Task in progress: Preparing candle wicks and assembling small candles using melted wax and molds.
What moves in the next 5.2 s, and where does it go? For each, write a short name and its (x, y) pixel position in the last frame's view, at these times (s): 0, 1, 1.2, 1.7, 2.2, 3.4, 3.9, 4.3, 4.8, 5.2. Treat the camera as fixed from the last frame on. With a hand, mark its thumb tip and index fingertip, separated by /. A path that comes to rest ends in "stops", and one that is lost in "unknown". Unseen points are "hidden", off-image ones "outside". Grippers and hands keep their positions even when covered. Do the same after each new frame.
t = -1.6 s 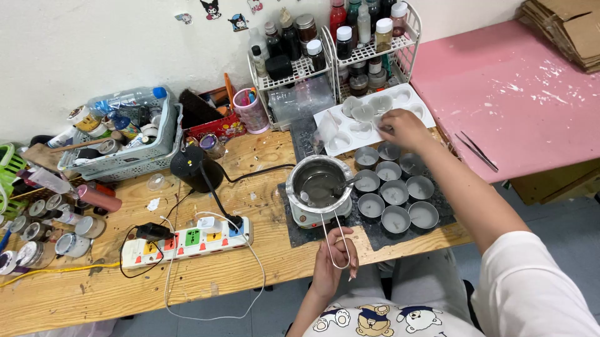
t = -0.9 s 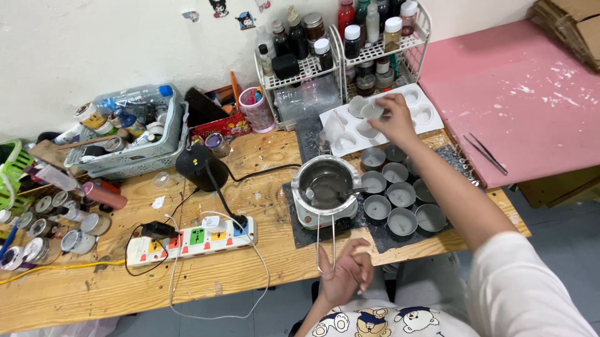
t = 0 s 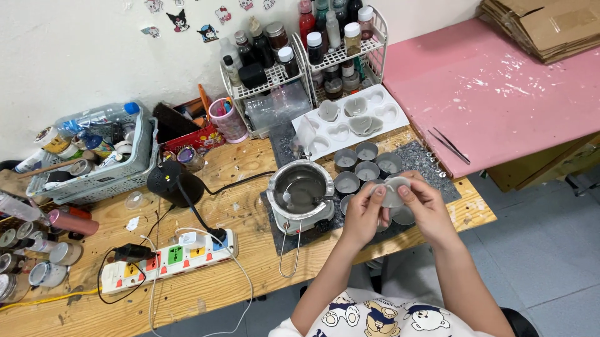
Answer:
gray wax piece: (393, 192) (387, 191) (388, 190) (390, 197) (388, 191) (397, 194) (397, 187) (407, 190) (399, 209) (395, 209)
left hand: (381, 188)/(388, 199) (377, 188)/(384, 194) (375, 184)/(386, 190) (386, 193)/(386, 198) (387, 194)/(381, 189) (397, 201)/(392, 196) (397, 200)/(392, 194) (401, 205)/(398, 198) (400, 207)/(396, 205) (394, 206)/(393, 208)
right hand: (401, 190)/(393, 188) (382, 200)/(387, 191) (386, 201)/(390, 193) (391, 187)/(385, 197) (391, 172)/(387, 184) (399, 175)/(393, 190) (410, 154)/(404, 181) (425, 146)/(410, 174) (407, 163)/(378, 191) (406, 166)/(377, 198)

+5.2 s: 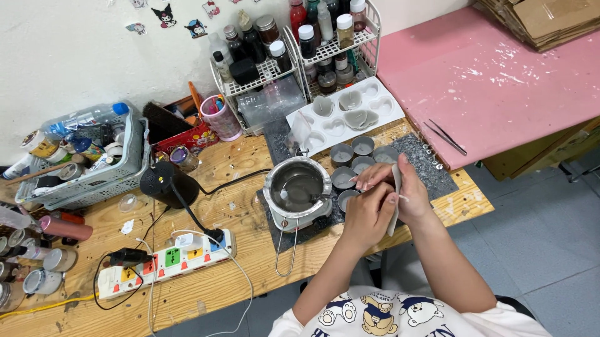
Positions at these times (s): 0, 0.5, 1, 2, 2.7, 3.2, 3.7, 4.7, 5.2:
gray wax piece: (395, 198) (397, 198) (389, 199) (397, 201) (399, 206) (400, 203) (393, 204) (400, 202) (410, 187)
short wick with metal tab: (402, 197) (391, 195) (380, 193) hidden hidden (383, 224) hidden hidden (380, 182)
left hand: (395, 196)/(393, 198) (386, 188)/(392, 188) (382, 191)/(389, 198) (390, 200)/(394, 204) (386, 195)/(386, 209) (387, 190)/(386, 210) (382, 191)/(387, 200) (386, 186)/(387, 199) (376, 179)/(383, 184)
right hand: (405, 155)/(376, 188) (409, 152)/(380, 190) (395, 171)/(379, 179) (384, 179)/(393, 184) (388, 196)/(395, 191) (382, 193)/(389, 186) (382, 195)/(389, 189) (394, 191)/(397, 187) (422, 163)/(408, 176)

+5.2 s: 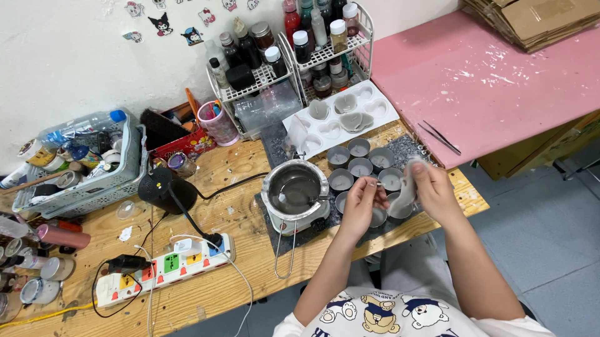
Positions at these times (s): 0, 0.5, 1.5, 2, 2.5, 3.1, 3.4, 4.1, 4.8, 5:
gray wax piece: (407, 189) (413, 181) (396, 167) (293, 185) stops
short wick with metal tab: (377, 184) (377, 186) (362, 200) (365, 194) (368, 189) (367, 183) (376, 179) (386, 174) (439, 132) hidden
left hand: (372, 182)/(380, 186) (368, 184)/(377, 187) (358, 197)/(367, 201) (369, 197)/(379, 199) (367, 187)/(378, 191) (368, 182)/(372, 185) (374, 180)/(373, 170) (378, 182)/(382, 173) (372, 186)/(375, 176) (366, 182)/(371, 175)
right hand: (417, 165)/(404, 179) (427, 167)/(417, 165) (396, 164)/(392, 158) (290, 178)/(297, 169) (298, 177)/(303, 170) (381, 189)/(370, 179) (383, 180)/(381, 173) (394, 178)/(390, 172) (444, 133)/(446, 130) (427, 132)/(431, 131)

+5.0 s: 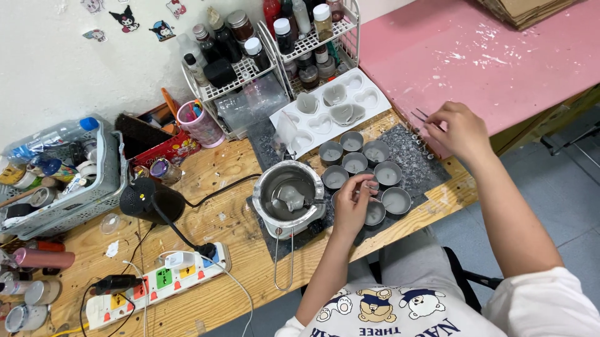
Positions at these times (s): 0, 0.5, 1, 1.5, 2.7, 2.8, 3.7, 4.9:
metal spoon: (316, 201) (316, 201) (316, 201) (316, 201) (311, 196) (309, 194) (303, 181) (303, 180)
left hand: (367, 184)/(371, 176) (366, 184)/(371, 178) (364, 186)/(369, 180) (324, 238)/(339, 233) (307, 242)/(326, 251) stops
right hand: (426, 127)/(430, 125) (407, 119)/(408, 114) (410, 119)/(410, 115) (352, 177)/(344, 162) (334, 193)/(330, 188) (330, 191)/(327, 185) (331, 183)/(327, 178) (330, 179)/(326, 177)

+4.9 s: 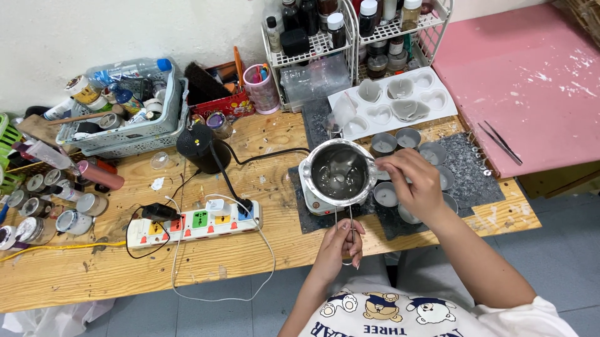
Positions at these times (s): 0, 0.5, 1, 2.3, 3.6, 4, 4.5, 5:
metal spoon: (357, 158) (367, 177) (362, 160) (362, 180) (366, 177) (356, 161) (356, 185) (356, 173)
right hand: (384, 164)/(379, 161) (383, 169)/(378, 170) (387, 153)/(380, 152) (375, 177)/(374, 172) (383, 162)/(375, 167) (380, 167)/(377, 162) (374, 189)/(373, 183) (369, 182)/(370, 174)

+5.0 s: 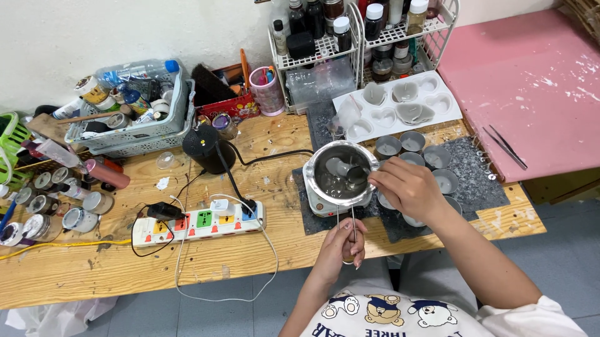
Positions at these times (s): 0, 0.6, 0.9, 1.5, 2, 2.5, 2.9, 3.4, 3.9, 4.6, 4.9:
metal spoon: (360, 174) (361, 182) (352, 169) (340, 149) (350, 162) (348, 161) (344, 159) (347, 158) (352, 161) (351, 175) (356, 166)
left hand: (347, 221)/(363, 233) (342, 220)/(360, 231) (352, 219)/(365, 229) (319, 205)/(336, 223) (315, 203)/(321, 222) (315, 203)/(324, 221) (319, 203)/(329, 221) (323, 204)/(337, 223) (330, 206)/(349, 224) (331, 206)/(352, 221) (318, 207)/(333, 212)
right hand: (373, 183)/(374, 175) (368, 179)/(366, 173) (359, 176)/(360, 169) (373, 157)/(352, 153) (388, 169)/(366, 165) (388, 165)/(362, 161) (382, 164)/(357, 160) (384, 165)/(360, 161) (391, 165)/(360, 158) (367, 182)/(364, 172) (366, 162)/(368, 153)

